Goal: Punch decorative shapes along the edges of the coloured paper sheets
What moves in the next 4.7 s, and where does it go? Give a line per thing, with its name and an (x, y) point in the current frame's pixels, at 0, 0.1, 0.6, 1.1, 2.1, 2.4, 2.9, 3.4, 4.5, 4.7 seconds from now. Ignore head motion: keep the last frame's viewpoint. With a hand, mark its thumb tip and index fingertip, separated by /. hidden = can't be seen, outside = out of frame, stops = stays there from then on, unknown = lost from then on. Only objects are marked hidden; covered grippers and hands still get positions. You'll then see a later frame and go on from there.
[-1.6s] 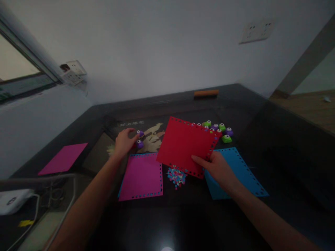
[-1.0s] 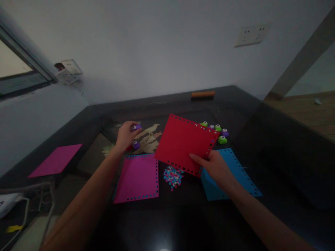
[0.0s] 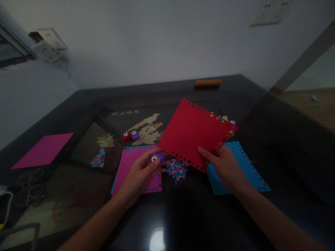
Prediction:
red paper sheet: (196, 134) (196, 133) (196, 132) (194, 134) (190, 139) (189, 140) (188, 141) (187, 143) stops
purple craft punch: (158, 159) (159, 160) (164, 164) (164, 165) (163, 162) (162, 162) stops
left hand: (161, 157)/(162, 150) (162, 159)/(163, 149) (168, 168)/(167, 161) (169, 169)/(167, 162) (165, 164)/(165, 158) (166, 164)/(165, 159) (165, 164)/(164, 160) (165, 164)/(164, 158) stops
right hand: (196, 146)/(193, 141) (196, 146)/(193, 141) (196, 149)/(193, 144) (194, 151)/(191, 147) (192, 155)/(188, 149) (192, 157)/(188, 150) (191, 156)/(187, 152) (191, 157)/(187, 153) stops

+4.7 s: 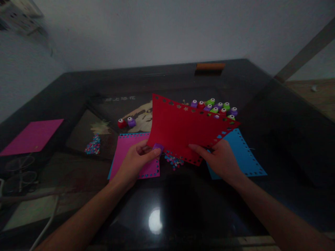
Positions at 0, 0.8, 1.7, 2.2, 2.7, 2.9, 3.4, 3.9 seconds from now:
red paper sheet: (186, 129) (186, 129) (204, 135) (200, 140) (202, 140) (206, 138) (213, 131) (216, 129)
purple craft punch: (158, 149) (158, 149) (171, 156) (170, 161) (171, 165) (171, 165) (169, 162) (164, 159)
left hand: (162, 149)/(162, 143) (162, 149)/(163, 142) (177, 158)/(176, 153) (176, 163)/(172, 160) (175, 171)/(173, 159) (175, 171)/(174, 156) (169, 170)/(173, 155) (166, 165)/(172, 153)
right hand: (189, 145)/(185, 140) (189, 145)/(184, 141) (204, 153)/(200, 147) (202, 154)/(198, 149) (204, 155)/(200, 149) (206, 152)/(202, 145) (211, 149)/(208, 144) (214, 147)/(211, 144)

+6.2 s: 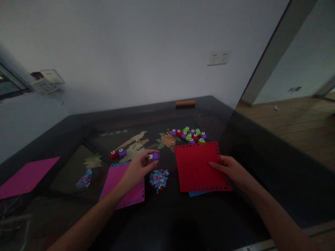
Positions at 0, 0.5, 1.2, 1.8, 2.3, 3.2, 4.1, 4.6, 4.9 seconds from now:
red paper sheet: (200, 167) (209, 169) (209, 169) (210, 165) (211, 165) (203, 168) stops
purple craft punch: (153, 157) (176, 138) stops
left hand: (157, 162)/(159, 154) (178, 142)/(178, 137) (178, 141)/(179, 139) (178, 140)/(180, 136) (177, 140)/(179, 135) (180, 173)/(186, 169) (187, 182)/(187, 166) (188, 184)/(186, 168) (188, 184)/(186, 169)
right hand: (208, 162)/(206, 163) (214, 161)/(207, 157) (214, 160)/(209, 157) (215, 159)/(210, 154) (216, 157)/(211, 153) (210, 161)/(211, 153) stops

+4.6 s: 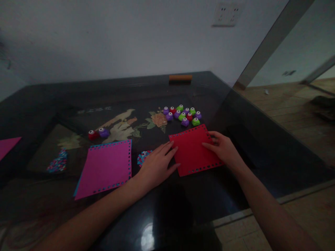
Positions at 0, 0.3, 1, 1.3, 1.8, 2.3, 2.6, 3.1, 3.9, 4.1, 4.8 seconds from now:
pink paper sheet with punched edges: (106, 167) (106, 167) (106, 167) (106, 167) (106, 167) (106, 167) (106, 167) (105, 168) (105, 166) (103, 165) (100, 153)
left hand: (178, 164)/(177, 148) (178, 164)/(178, 149) (178, 164)/(177, 149) (178, 164)/(177, 149) (170, 154)/(174, 145) (106, 151)/(112, 145) (88, 149)/(95, 146) (99, 154)/(99, 148) (98, 155)/(97, 148) (95, 153)/(95, 144) (88, 145)/(97, 142)
right hand: (201, 143)/(203, 135) (201, 143)/(203, 135) (206, 143)/(205, 136) (206, 143)/(204, 138) (207, 141)/(204, 139) (208, 140)/(206, 138) (211, 136)/(209, 135) (141, 146)/(136, 142) (125, 151)/(126, 141) (126, 151)/(125, 141) (119, 133)/(124, 132)

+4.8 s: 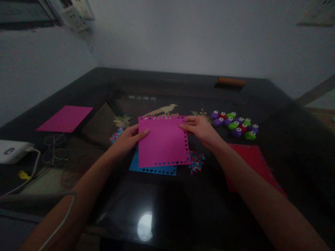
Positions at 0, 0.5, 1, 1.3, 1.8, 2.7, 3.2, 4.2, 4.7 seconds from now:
pink paper sheet with punched edges: (163, 141) (173, 150) (180, 157) (184, 165) (184, 166) (188, 172) (174, 130) (185, 129) (187, 129)
red craft punch: (145, 121) (145, 121) (145, 121) (145, 121) (145, 122) (165, 114) (211, 144) (209, 160) (211, 160)
left hand: (151, 131)/(153, 129) (163, 154)/(157, 158) (168, 163)/(166, 159) (169, 170)/(168, 165) (166, 171)/(169, 164) (170, 178)/(175, 165) (171, 141)/(164, 143) (182, 148)/(177, 158) (184, 151)/(180, 159)
right hand: (177, 126)/(181, 126) (183, 125)/(185, 128) (188, 114)/(186, 122) (167, 113)/(168, 116) (146, 124)/(144, 119) (161, 120)/(162, 112) (211, 147)/(207, 142) (210, 165)/(203, 152) (210, 164)/(205, 153)

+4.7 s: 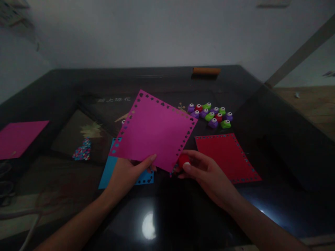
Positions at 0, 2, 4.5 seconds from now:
pink paper sheet with punched edges: (154, 131) (149, 141) (149, 143)
red craft punch: (184, 161) (180, 168) (179, 170)
left hand: (156, 156)/(152, 166) (148, 172)/(162, 169) (144, 173)/(162, 169)
right hand: (182, 166)/(179, 153) (175, 179)/(177, 163) (173, 176)/(174, 167)

